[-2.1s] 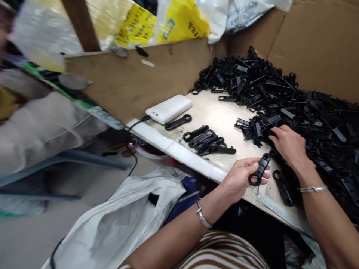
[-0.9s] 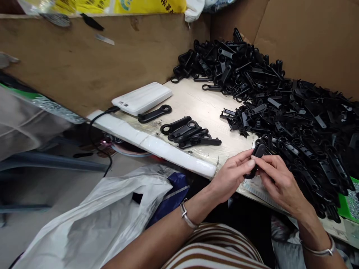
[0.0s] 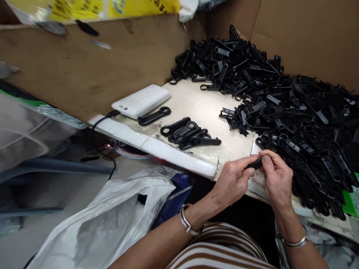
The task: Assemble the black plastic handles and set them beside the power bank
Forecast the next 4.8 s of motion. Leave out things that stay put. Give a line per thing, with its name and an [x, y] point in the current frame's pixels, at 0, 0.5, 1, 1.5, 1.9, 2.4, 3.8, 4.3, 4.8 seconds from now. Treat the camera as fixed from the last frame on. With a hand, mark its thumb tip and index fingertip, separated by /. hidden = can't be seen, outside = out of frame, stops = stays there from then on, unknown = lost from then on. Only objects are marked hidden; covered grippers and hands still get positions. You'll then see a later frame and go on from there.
black ring-ended plastic handle: [255, 163] [222, 152] [195, 143] [188, 142] stops
black ring-ended plastic handle: hidden hidden hidden hidden hidden [272, 157] [272, 163] [272, 164] [270, 169]
flat black plastic cover: hidden hidden [259, 125] [306, 162] [310, 176] [287, 168] hidden hidden hidden
left hand: [254, 170]/[264, 158] [205, 144]/[212, 145] [200, 140]/[199, 139] [275, 167]/[274, 169] [274, 168]/[272, 172] [273, 158]/[269, 155] [272, 169]/[275, 161] [272, 171]/[277, 165] [269, 172]/[278, 170]
right hand: [264, 157]/[258, 154] [258, 128]/[256, 127] [262, 125]/[266, 134] [311, 169]/[304, 172] [313, 187]/[307, 186] [290, 179]/[280, 185] [289, 159]/[284, 151] [282, 163]/[281, 155] [275, 167]/[270, 162]

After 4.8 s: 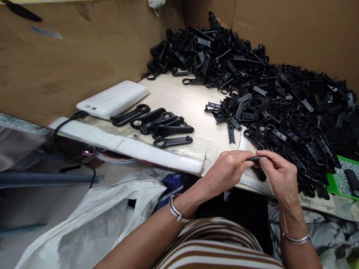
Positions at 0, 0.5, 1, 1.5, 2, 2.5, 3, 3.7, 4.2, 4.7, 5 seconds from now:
black ring-ended plastic handle: [254, 159] [237, 152] [209, 144] [185, 138] stops
black ring-ended plastic handle: [260, 173] [260, 173] [256, 168] [220, 156] [225, 152] [234, 155] [239, 156] [241, 157] [239, 160] [232, 157] [233, 143]
flat black plastic cover: [231, 134] [231, 134] [231, 134] [230, 133] [233, 152] [235, 151] hidden hidden hidden hidden hidden
left hand: [253, 163]/[262, 160] [232, 155]/[236, 157] [204, 139]/[206, 137] [223, 151]/[230, 154] [228, 152]/[236, 148] [232, 157]/[239, 144] [236, 163]/[244, 149] [241, 166]/[247, 152] [240, 167]/[245, 155] [232, 163]/[237, 154] [242, 158]/[238, 143]
right hand: [260, 157]/[255, 153] [260, 155]/[258, 147] [264, 175]/[261, 166] [233, 139]/[231, 134] [241, 156]/[240, 153] [240, 155]/[238, 156] [242, 151]/[242, 138] [246, 150]/[245, 143] [244, 154]/[243, 146] [241, 153]/[241, 146] [243, 152]/[243, 148]

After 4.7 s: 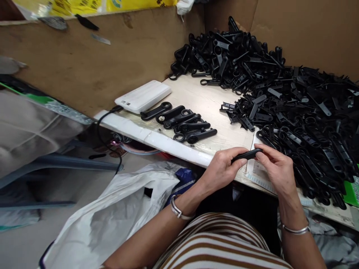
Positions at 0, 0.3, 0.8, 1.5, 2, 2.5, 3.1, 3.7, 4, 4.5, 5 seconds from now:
black ring-ended plastic handle: [247, 155] [249, 142] [263, 159] [251, 143] [228, 143] [208, 143] stops
black ring-ended plastic handle: hidden hidden hidden hidden hidden hidden [269, 157] [265, 164] [265, 170] [266, 166] [263, 165]
flat black plastic cover: hidden hidden hidden hidden hidden hidden [270, 179] [267, 165] [265, 171] hidden hidden
left hand: [247, 161]/[252, 153] [259, 156]/[254, 142] [259, 168]/[264, 168] [238, 155]/[249, 142] [207, 131]/[213, 136] [300, 163]/[296, 164] [277, 158]/[271, 153] [267, 164]/[272, 160] [270, 167]/[278, 167] [269, 172]/[275, 170] [265, 171]/[268, 171]
right hand: [256, 153]/[255, 146] [258, 152]/[258, 148] [256, 159]/[260, 151] [249, 147]/[251, 140] [256, 130]/[251, 132] [273, 182]/[261, 174] [279, 178]/[275, 173] [276, 161]/[276, 152] [278, 165]/[272, 157] [276, 164]/[270, 158] [269, 165]/[267, 161]

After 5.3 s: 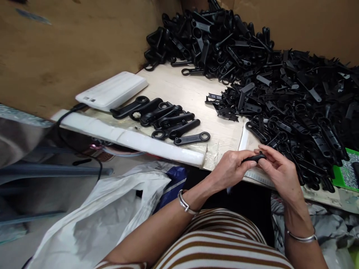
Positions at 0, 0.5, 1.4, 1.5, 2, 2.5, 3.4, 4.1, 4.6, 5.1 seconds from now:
black ring-ended plastic handle: [254, 158] [250, 155] [259, 154] [256, 155] [257, 154] [257, 153] [257, 151] outside hidden hidden
left hand: [254, 164]/[260, 163] [255, 159]/[260, 156] [255, 165]/[258, 167] [254, 164]/[258, 165] [252, 163]/[256, 165] [247, 161]/[252, 164] [255, 158]/[257, 155] [272, 156]/[276, 154] [292, 154]/[287, 158] [231, 132]/[232, 138]
right hand: [258, 158]/[256, 150] [257, 153]/[253, 149] [251, 158]/[256, 151] [249, 157]/[254, 151] [250, 159]/[253, 153] [251, 155]/[250, 146] [253, 154]/[260, 136] outside unknown

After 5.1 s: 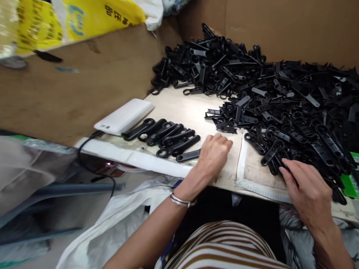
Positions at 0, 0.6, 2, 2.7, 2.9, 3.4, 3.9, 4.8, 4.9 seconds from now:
black ring-ended plastic handle: hidden [264, 165] [245, 158] [249, 157] [248, 156] [249, 161] [250, 162] [236, 149] [243, 153]
flat black plastic cover: hidden [236, 140] [270, 164] [251, 153] hidden hidden hidden hidden hidden
left hand: [229, 145]/[231, 150] [225, 139]/[227, 145] [255, 152]/[256, 149] [251, 156]/[258, 149] [256, 164]/[260, 150] [252, 169]/[256, 161] [251, 169]/[257, 159] [249, 154]/[248, 150] [250, 163]/[250, 161]
right hand: [281, 171]/[279, 160] [259, 168]/[255, 158] [272, 163]/[271, 155] [252, 154]/[253, 147] [254, 155]/[254, 142] [255, 155]/[254, 148] [255, 157]/[254, 146] [246, 159]/[247, 155] [250, 162]/[256, 148]

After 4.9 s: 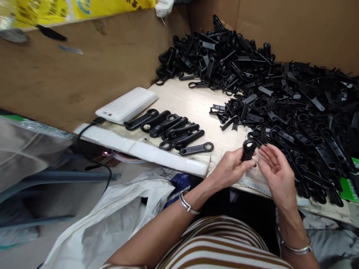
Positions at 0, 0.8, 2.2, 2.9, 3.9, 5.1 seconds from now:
black ring-ended plastic handle: [248, 151] [260, 164] [255, 143] [253, 159] [199, 154] [191, 156]
left hand: [256, 161]/[255, 159] [253, 174]/[256, 176] [243, 111]/[244, 101] [255, 135]/[261, 120] [199, 151]/[211, 154] [189, 150]/[204, 156]
right hand: [255, 160]/[261, 147] [254, 167]/[254, 159] [264, 150]/[260, 146] [269, 162]/[260, 158] [212, 117]/[216, 115] [217, 127]/[214, 122]

